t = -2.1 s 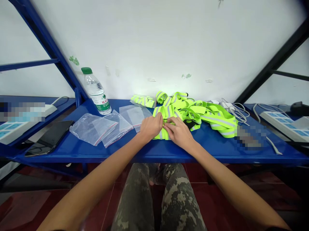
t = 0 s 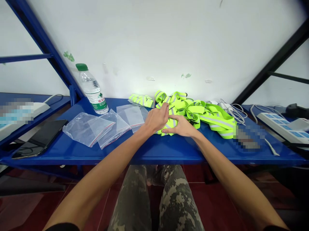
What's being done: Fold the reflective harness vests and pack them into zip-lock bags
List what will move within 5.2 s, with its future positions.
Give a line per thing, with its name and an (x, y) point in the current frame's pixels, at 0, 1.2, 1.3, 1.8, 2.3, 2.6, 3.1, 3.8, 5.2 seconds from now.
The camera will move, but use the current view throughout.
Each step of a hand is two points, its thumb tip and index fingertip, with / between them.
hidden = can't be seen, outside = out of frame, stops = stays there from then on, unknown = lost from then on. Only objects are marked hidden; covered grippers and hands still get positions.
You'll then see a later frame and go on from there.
neon yellow reflective harness vest: (168, 124) (160, 121) (159, 120) (164, 113) (164, 116) (164, 118) (164, 117) (166, 116) (161, 118)
clear zip-lock bag: (131, 116) (126, 116) (128, 116) (133, 115) (132, 109) (139, 101) (145, 99) (147, 94) (144, 96)
left hand: (168, 109)/(167, 106) (142, 122)/(148, 106) (135, 128)/(144, 111) (150, 113)/(152, 105) (154, 106)/(152, 101) (157, 104)/(154, 100) (157, 106)/(154, 94) (160, 107)/(159, 96) (153, 104)/(147, 99)
right hand: (163, 131)/(163, 120) (157, 125)/(158, 120) (156, 123)/(158, 119) (164, 114)/(165, 109) (161, 118)/(163, 113) (158, 121)/(160, 116) (157, 122)/(160, 112) (159, 121)/(160, 111) (160, 124)/(156, 117)

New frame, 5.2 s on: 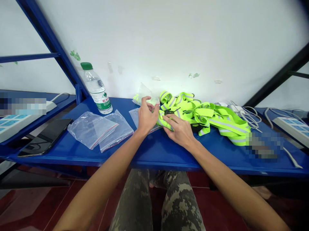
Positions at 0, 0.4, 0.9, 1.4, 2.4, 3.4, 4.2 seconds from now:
neon yellow reflective harness vest: (167, 120) (170, 115) (175, 116) (179, 108) (182, 112) (177, 112) (175, 110)
clear zip-lock bag: (149, 96) (154, 93) (159, 87) (168, 104) (173, 104) (170, 97) (172, 101)
left hand: (158, 105)/(153, 99) (162, 107)/(161, 102) (166, 111)/(168, 106) (161, 111)/(164, 105) (168, 109)/(173, 102) (171, 118)/(175, 115) (179, 122)/(174, 117)
right hand: (165, 126)/(161, 118) (168, 121)/(167, 112) (170, 118)/(170, 110) (175, 112)/(182, 105) (181, 109)/(186, 106) (179, 112)/(185, 107) (181, 111)/(183, 108)

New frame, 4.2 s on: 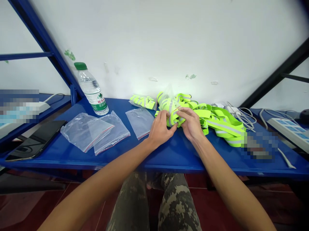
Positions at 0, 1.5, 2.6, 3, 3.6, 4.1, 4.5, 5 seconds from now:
neon yellow reflective harness vest: (171, 112) (164, 108) (168, 108) (161, 104) (166, 109) (170, 109) (170, 110) (172, 111)
clear zip-lock bag: (168, 103) (164, 104) (167, 106) (161, 103) (166, 108) (170, 109) (170, 110) (172, 111)
left hand: (176, 124)/(171, 118) (166, 116)/(160, 107) (168, 119)/(165, 121) (162, 119)/(165, 121) (165, 121)/(170, 119) (167, 128)/(174, 121) (172, 129)/(173, 123) (173, 129)/(171, 121)
right hand: (177, 112)/(179, 110) (171, 115)/(171, 113) (174, 112)/(173, 115) (170, 115)/(170, 117) (176, 116)/(174, 113) (183, 113)/(181, 112) (182, 116)/(184, 111) (184, 114)/(187, 110)

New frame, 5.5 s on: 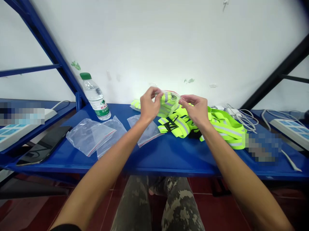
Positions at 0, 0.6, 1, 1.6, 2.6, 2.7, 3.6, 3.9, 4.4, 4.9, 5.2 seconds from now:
neon yellow reflective harness vest: (166, 105) (154, 120) (155, 125) (158, 127) stops
clear zip-lock bag: (166, 103) (155, 118) (156, 122) (159, 125) stops
left hand: (162, 93)/(161, 93) (156, 99)/(156, 101) (156, 105)/(155, 106) (165, 109)/(163, 105) (166, 112)/(165, 102) (165, 111)/(162, 100) (157, 107)/(153, 103) (155, 106)/(151, 102) (163, 110)/(154, 100) stops
right hand: (179, 100)/(180, 98) (170, 109)/(172, 105) (167, 112)/(170, 107) (167, 113)/(169, 109) (167, 114)/(169, 110) (168, 114)/(170, 109) (168, 113)/(170, 110) (168, 113)/(172, 110) (169, 115)/(172, 111) (170, 115)/(172, 111) (172, 115)/(174, 110)

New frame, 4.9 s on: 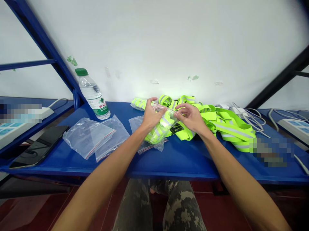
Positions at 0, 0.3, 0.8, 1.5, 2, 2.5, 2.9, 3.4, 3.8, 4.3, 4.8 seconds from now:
neon yellow reflective harness vest: (160, 128) (160, 129) (160, 129) (162, 130) (162, 130) (162, 130) (162, 131) (163, 131) (163, 130) (161, 129) (164, 121)
clear zip-lock bag: (161, 125) (161, 125) (161, 126) (163, 127) (163, 126) (163, 127) (163, 127) (164, 127) (164, 127) (162, 126) (165, 118)
left hand: (166, 109)/(158, 100) (165, 109)/(157, 100) (167, 111)/(160, 100) (169, 112)/(163, 100) (168, 111)/(161, 100) (169, 112)/(162, 101) (170, 112)/(163, 101) (168, 110)/(162, 101) (164, 105)/(160, 100) (155, 101)/(155, 99) (167, 104)/(163, 110)
right hand: (173, 114)/(176, 110) (175, 115)/(178, 110) (172, 114)/(175, 110) (171, 114)/(174, 110) (170, 115)/(176, 110) (171, 115)/(175, 110) (170, 115)/(174, 111) (169, 115)/(174, 112) (170, 113)/(177, 119) (170, 115)/(178, 121) (167, 117)/(180, 120)

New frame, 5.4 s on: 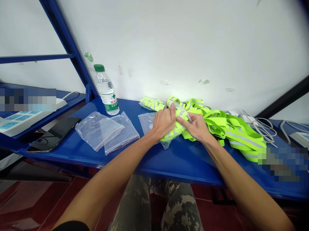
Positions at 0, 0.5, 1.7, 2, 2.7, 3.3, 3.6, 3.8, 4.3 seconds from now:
neon yellow reflective harness vest: (174, 124) (168, 112) (154, 104) (152, 102) (154, 102) hidden hidden hidden hidden
clear zip-lock bag: (175, 122) (169, 111) (155, 103) (152, 102) (155, 102) hidden hidden hidden hidden
bunch of clear zip-lock bags: (106, 132) (97, 132) (137, 119) (148, 124) (145, 124) stops
neon yellow reflective harness vest: (192, 121) (192, 121) (192, 121) (192, 121) (196, 120) (189, 113) (186, 110) (200, 108) (202, 99)
left hand: (176, 106)/(174, 119) (132, 130)/(130, 120) (152, 121)/(151, 118) (168, 141)/(162, 132) (182, 131)/(187, 117) (156, 93)/(151, 83) (151, 92)/(145, 86) (169, 103)/(164, 92) (180, 70)/(175, 62)
right hand: (175, 120)/(180, 123) (178, 104)/(178, 107) (160, 108)/(161, 105) (159, 106)/(158, 101) (190, 126)/(191, 122) (194, 123)/(197, 112) unknown

